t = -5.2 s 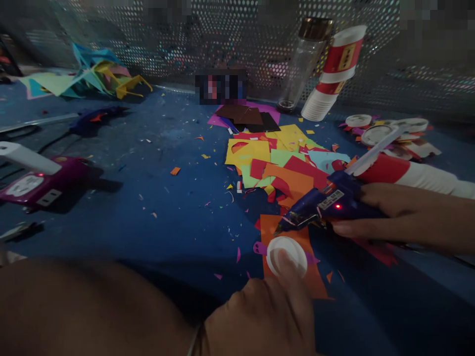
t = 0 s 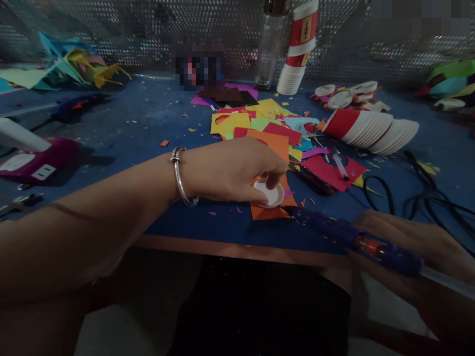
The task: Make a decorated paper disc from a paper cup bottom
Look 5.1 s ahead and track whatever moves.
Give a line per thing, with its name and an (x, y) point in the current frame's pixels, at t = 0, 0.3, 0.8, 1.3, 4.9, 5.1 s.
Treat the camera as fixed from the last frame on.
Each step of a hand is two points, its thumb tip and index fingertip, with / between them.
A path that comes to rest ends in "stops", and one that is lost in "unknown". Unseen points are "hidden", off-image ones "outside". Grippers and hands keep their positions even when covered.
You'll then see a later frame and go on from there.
blue hot glue gun: (364, 244) (352, 255) (319, 255) (301, 256) hidden hidden
right hand: (347, 245)/(358, 257) (346, 250)/(348, 262) (325, 250)/(327, 259) (320, 249)/(319, 266) unknown

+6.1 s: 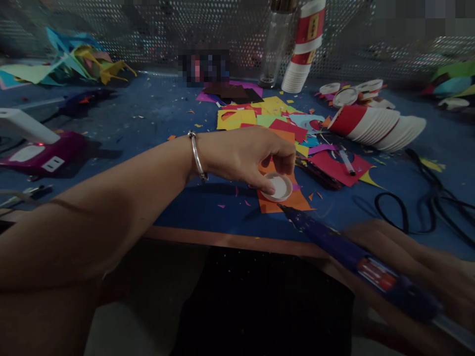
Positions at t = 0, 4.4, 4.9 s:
blue hot glue gun: (371, 270) (366, 240) (356, 197)
right hand: (350, 254)/(334, 257) (357, 237)/(367, 252) unknown

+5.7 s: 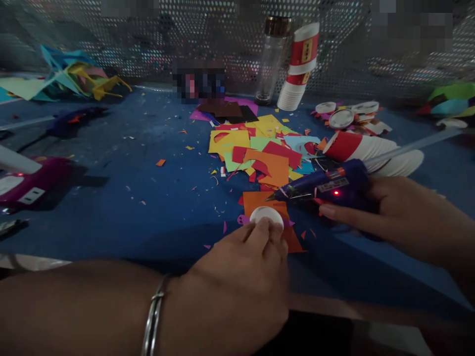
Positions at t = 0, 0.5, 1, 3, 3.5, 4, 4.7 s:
blue hot glue gun: (334, 185) (297, 178) (306, 178) (457, 198) (449, 212) stops
white cup bottom on orange paper: (266, 220) (268, 221) (267, 221) (266, 222) (266, 222) (268, 220) (264, 196)
left hand: (284, 275)/(288, 241) (271, 279)/(287, 252) (274, 274)/(287, 244) (256, 201)/(247, 191) (257, 197)/(252, 197) (261, 197)/(256, 198) (272, 165)/(263, 162)
right hand: (314, 206)/(339, 221) (289, 201)/(324, 215) (295, 196)/(338, 217) (421, 173)/(413, 205) (435, 191)/(438, 202) (288, 201)/(284, 195) (293, 185)/(297, 194)

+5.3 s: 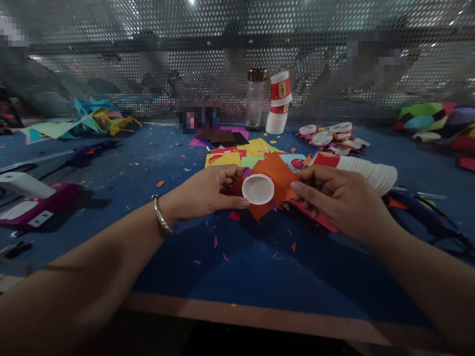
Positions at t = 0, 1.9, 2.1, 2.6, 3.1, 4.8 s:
white cup bottom on orange paper: (258, 189) (250, 159) (245, 156) (253, 169) (266, 195) (254, 178)
small dark-handled snips: hidden (298, 203) (304, 199) (315, 183) (316, 174) hidden
left hand: (253, 205)/(249, 188) (245, 163)/(241, 157) (242, 164)/(240, 155) (240, 175)/(252, 166) (260, 197)/(254, 197) (260, 179)/(252, 172)
right hand: (289, 185)/(294, 193) (304, 216)/(310, 221) (310, 212)/(321, 218) (310, 195)/(336, 195) (298, 188)/(307, 161) unknown

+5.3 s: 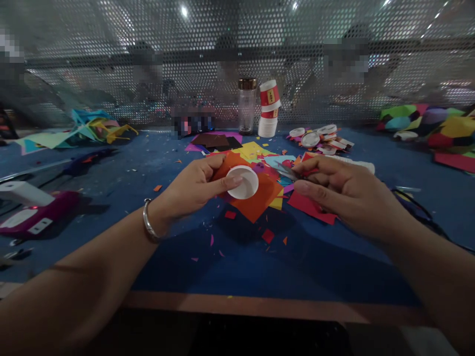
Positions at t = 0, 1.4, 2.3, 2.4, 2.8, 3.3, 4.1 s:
white cup bottom on orange paper: (242, 182) (245, 196) (257, 196) (259, 198) (261, 198) (262, 202) (264, 205)
small dark-handled snips: (291, 174) (283, 198) (283, 191) (284, 191) (285, 189) (288, 190) (288, 191)
left hand: (251, 180)/(241, 178) (254, 196)/(244, 194) (259, 210)/(253, 203) (261, 211)/(254, 204) (264, 214)/(260, 205) (262, 219)/(263, 210) (267, 222)/(270, 218)
right hand: (288, 184)/(289, 181) (279, 206)/(280, 208) (283, 199)/(284, 201) (284, 199)/(285, 201) (283, 197)/(285, 200) (285, 194)/(284, 200) (284, 199)/(282, 199)

